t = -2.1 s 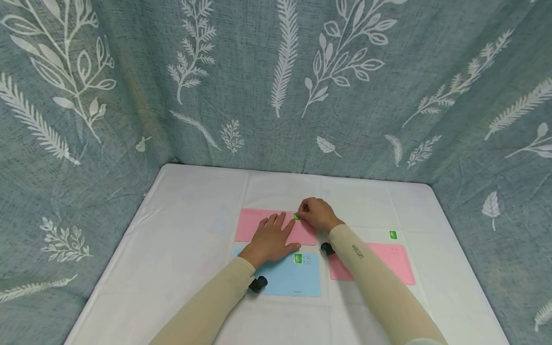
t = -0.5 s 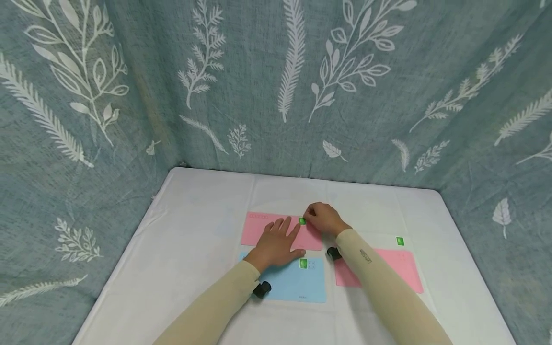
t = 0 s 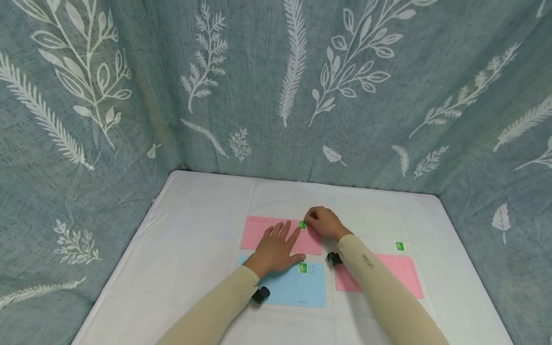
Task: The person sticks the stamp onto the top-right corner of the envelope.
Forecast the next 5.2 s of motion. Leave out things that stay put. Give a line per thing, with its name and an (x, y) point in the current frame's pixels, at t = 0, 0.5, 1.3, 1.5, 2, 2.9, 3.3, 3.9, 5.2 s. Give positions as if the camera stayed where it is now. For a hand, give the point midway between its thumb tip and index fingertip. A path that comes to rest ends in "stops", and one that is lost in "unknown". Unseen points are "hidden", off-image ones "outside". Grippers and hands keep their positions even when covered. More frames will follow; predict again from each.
left hand: (290, 240) (293, 242) (307, 237) (313, 238) (335, 249) (380, 306) (377, 311) (374, 311) (376, 304)
right hand: (294, 219) (297, 215) (323, 215) (332, 218) (366, 223) (385, 242) (386, 244) stops

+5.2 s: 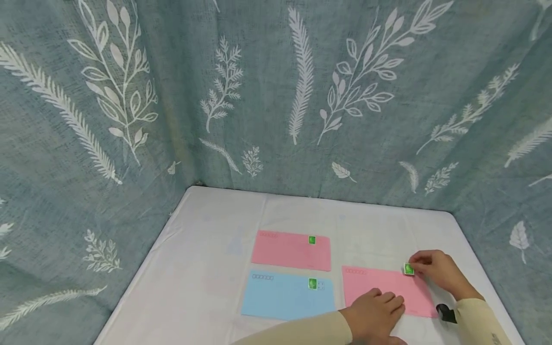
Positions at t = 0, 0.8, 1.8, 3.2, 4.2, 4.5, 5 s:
right hand: (395, 262) (391, 270) stops

